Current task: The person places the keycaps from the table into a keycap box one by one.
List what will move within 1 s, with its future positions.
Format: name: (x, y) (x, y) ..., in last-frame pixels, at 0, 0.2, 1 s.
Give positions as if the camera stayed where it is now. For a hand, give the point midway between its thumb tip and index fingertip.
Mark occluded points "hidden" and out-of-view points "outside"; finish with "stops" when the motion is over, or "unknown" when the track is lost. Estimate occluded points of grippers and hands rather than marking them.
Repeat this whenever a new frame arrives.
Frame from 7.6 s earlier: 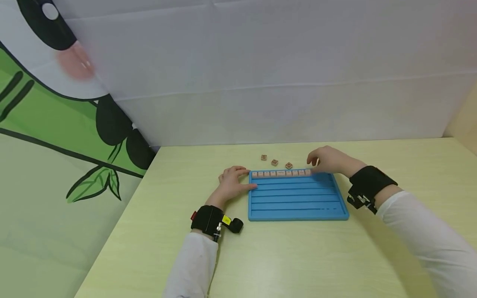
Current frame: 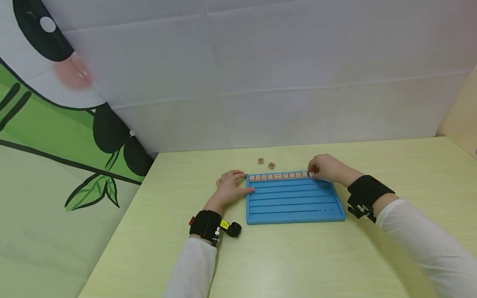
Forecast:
small beige keycap: hidden (311, 174) (310, 184)

